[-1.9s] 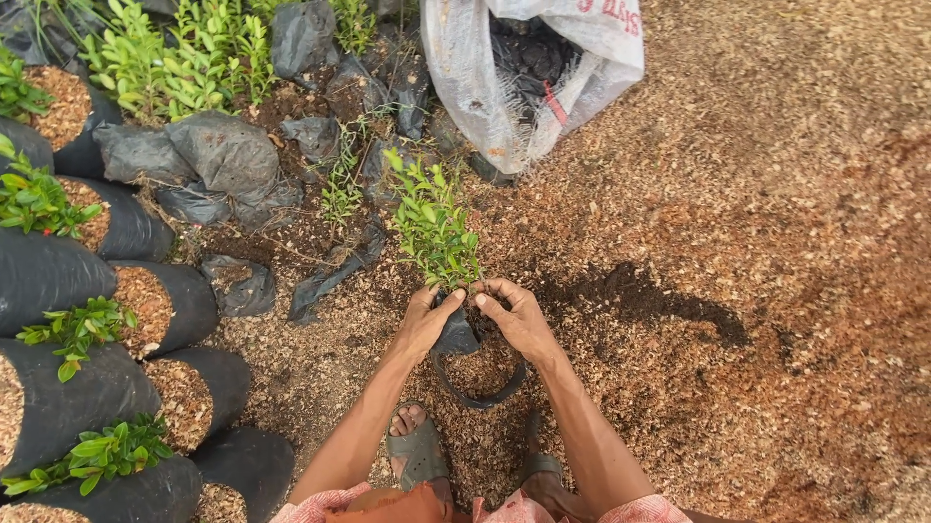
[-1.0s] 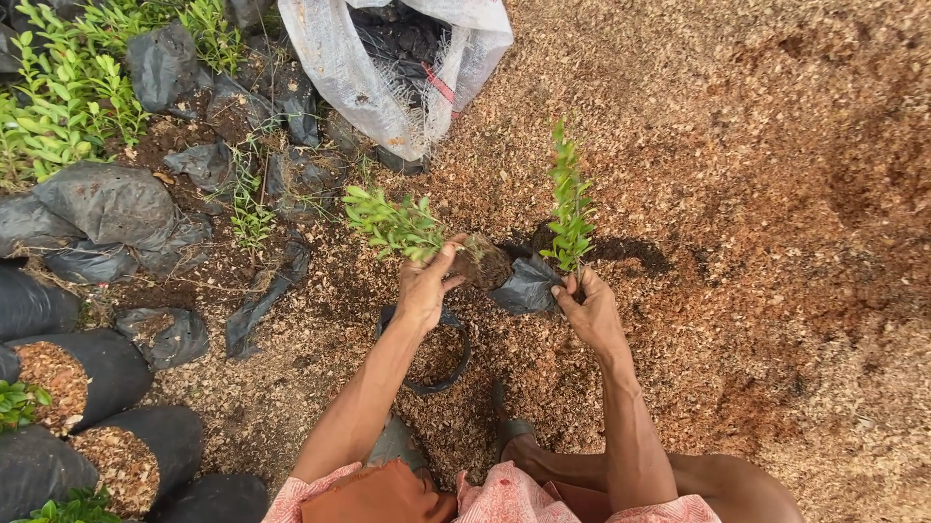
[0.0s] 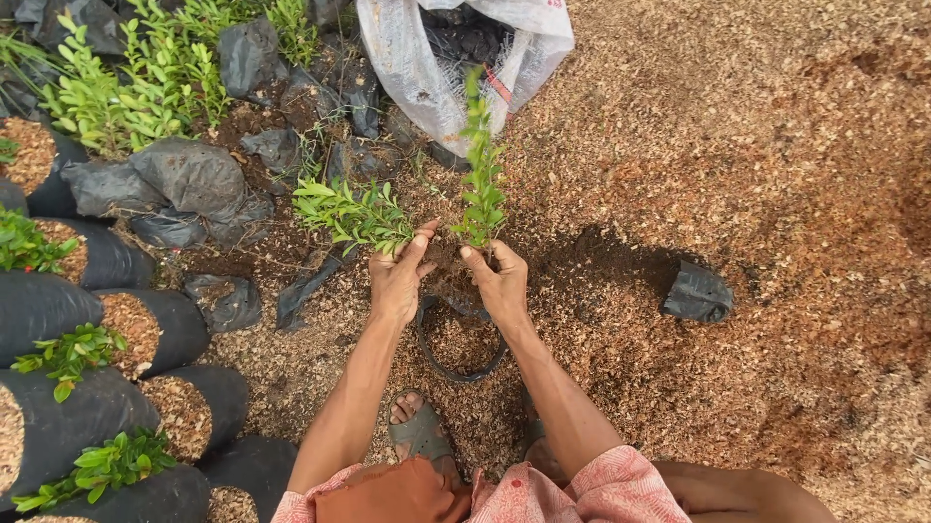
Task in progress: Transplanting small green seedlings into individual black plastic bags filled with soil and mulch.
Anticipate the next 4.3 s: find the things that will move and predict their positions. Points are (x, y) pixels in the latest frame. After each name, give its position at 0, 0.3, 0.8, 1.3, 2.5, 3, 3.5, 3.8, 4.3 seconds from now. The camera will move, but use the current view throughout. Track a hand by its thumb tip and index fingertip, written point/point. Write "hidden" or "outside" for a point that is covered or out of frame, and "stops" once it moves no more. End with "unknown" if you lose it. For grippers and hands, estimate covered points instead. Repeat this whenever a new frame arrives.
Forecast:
bushy green seedling: (371, 222) (342, 243) (354, 263) (337, 254) (384, 224) (378, 230) (363, 229) (364, 228) (369, 236)
tall slender green seedling: (480, 182) (632, 183) (417, 175) (429, 139) hidden hidden hidden hidden hidden
left hand: (426, 237)/(431, 233) (391, 259)/(398, 258) (395, 295)/(404, 293) (372, 288)/(382, 283) (418, 270)/(410, 295) (412, 284)/(403, 295) (402, 286)/(398, 295) (413, 276)/(410, 281) (401, 299)/(397, 299)
right hand: (463, 249)/(466, 243) (578, 220)/(573, 215) (432, 255)/(433, 253) (471, 170)/(477, 173) (424, 284)/(422, 277) (436, 275)/(431, 267) (510, 225)/(508, 226) (484, 229)/(479, 220) (423, 287)/(415, 277)

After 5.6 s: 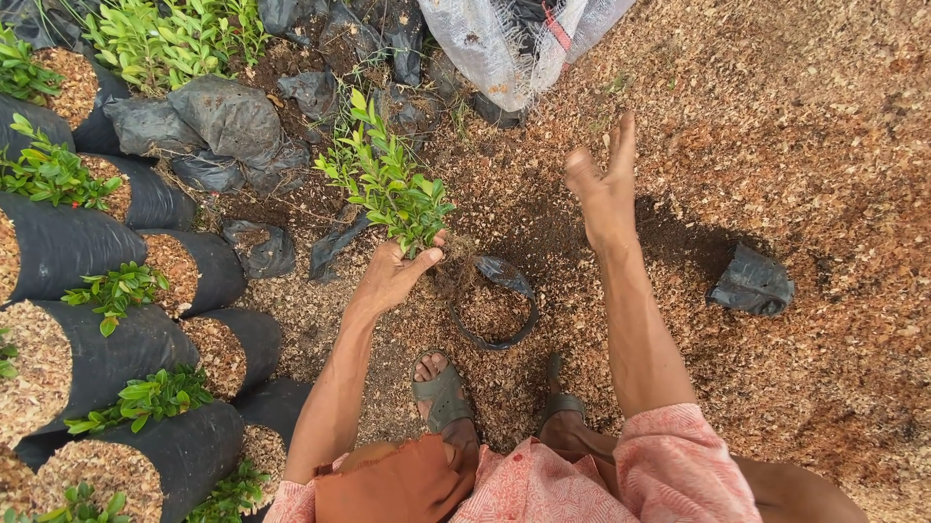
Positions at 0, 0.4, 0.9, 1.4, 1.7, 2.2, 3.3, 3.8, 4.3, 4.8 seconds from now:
bushy green seedling: (399, 196) (429, 184) (452, 183) (460, 184) (455, 177) (391, 150) (375, 184) (376, 184) (439, 201) (463, 265)
left hand: (428, 264)/(425, 259) (459, 250)/(458, 237) (468, 262)/(467, 237) (477, 260)/(475, 236) (480, 249)/(487, 227) (458, 205)/(458, 187) (439, 228)/(434, 218) (436, 241)/(432, 215) (476, 274)/(475, 257) (488, 305)/(475, 311)
right hand: (567, 145)/(631, 108) (442, 294)/(458, 226) (446, 285)/(464, 234) (471, 266)/(470, 259) (457, 285)/(493, 207) (472, 266)/(475, 243) (464, 301)/(446, 313) (476, 280)/(478, 287) (514, 282)/(480, 247) (514, 280)/(500, 268)

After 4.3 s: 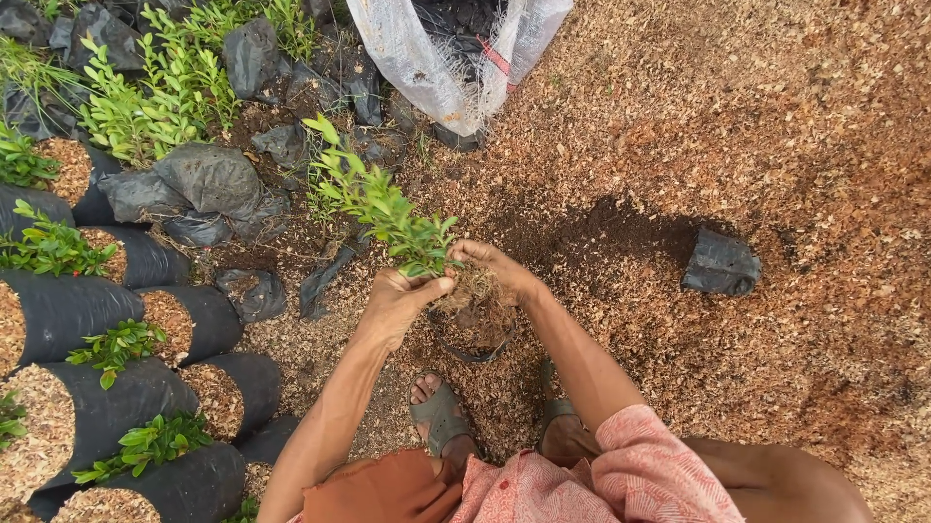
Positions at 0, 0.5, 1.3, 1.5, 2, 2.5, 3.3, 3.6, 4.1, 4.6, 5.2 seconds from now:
bushy green seedling: (400, 225) (435, 282) (374, 286) (350, 287) (320, 291) (319, 290) (429, 291) (462, 310) (471, 322) (461, 320) (461, 318)
left hand: (440, 288)/(439, 272) (463, 317)/(452, 324) (427, 314)/(411, 334) (411, 301)/(398, 325) (388, 314)/(373, 315) (406, 280)/(396, 256) (470, 318)/(452, 340) (477, 317)/(467, 316) (475, 325)/(468, 288) (474, 323)/(468, 313) (486, 329)/(474, 339)
right hand: (481, 292)/(449, 263) (484, 290)/(472, 281) (498, 313)/(486, 310) (514, 331)/(506, 341) (606, 214)/(595, 199) (469, 301)/(455, 298) (472, 289)/(455, 275) (480, 335)/(476, 308) (484, 342)/(487, 339) (481, 340)/(483, 332) (685, 273)/(727, 254)

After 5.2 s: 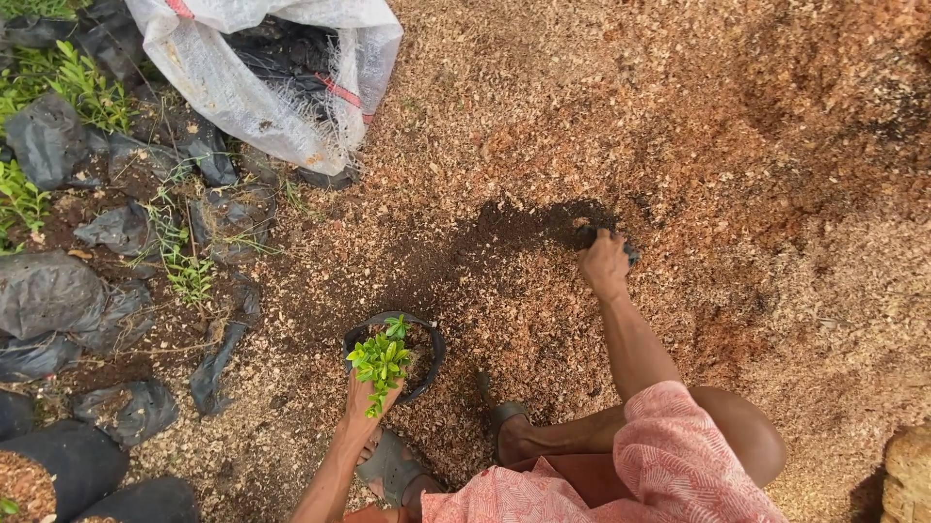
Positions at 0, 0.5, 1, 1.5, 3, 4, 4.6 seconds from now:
bushy green seedling: (380, 360) (375, 355) (377, 364) (386, 384) (388, 389) (374, 369) (387, 378)
left hand: (408, 363)/(399, 377) (377, 372)/(389, 351) (383, 378)/(385, 348) (409, 387)/(405, 356) (398, 403)/(361, 336) (411, 389)/(390, 361) (358, 362)/(342, 354)
right hand: (575, 253)/(603, 228) (588, 120)/(625, 96) (484, 333)/(496, 264) (458, 320)/(471, 283) (450, 323)/(458, 283) (399, 340)/(401, 325) (430, 382)/(444, 361)

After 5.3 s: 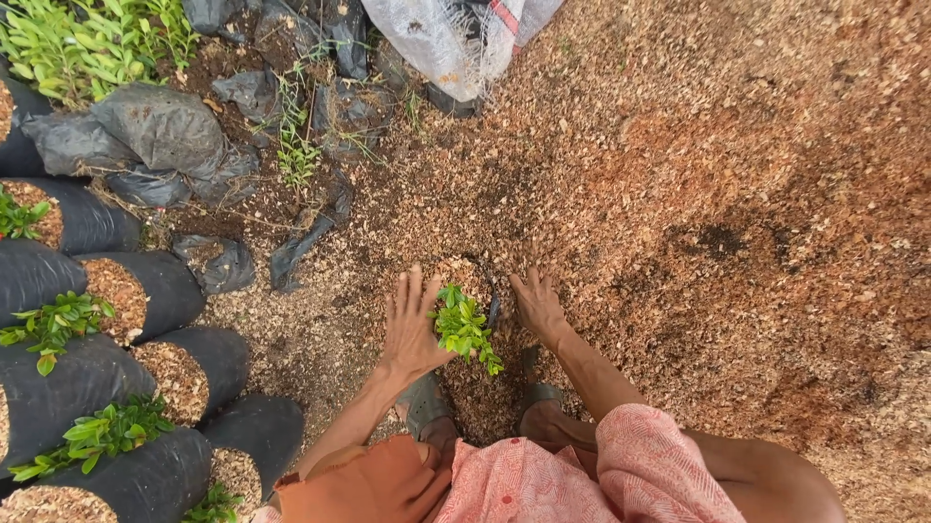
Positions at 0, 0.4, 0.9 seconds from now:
bushy green seedling: (464, 327) (425, 285) (435, 286)
left hand: (466, 345)/(437, 274) (461, 319)/(443, 288) (450, 313)/(436, 275)
right hand: (532, 301)/(520, 282) (470, 273)/(489, 249) (470, 319)/(480, 296)

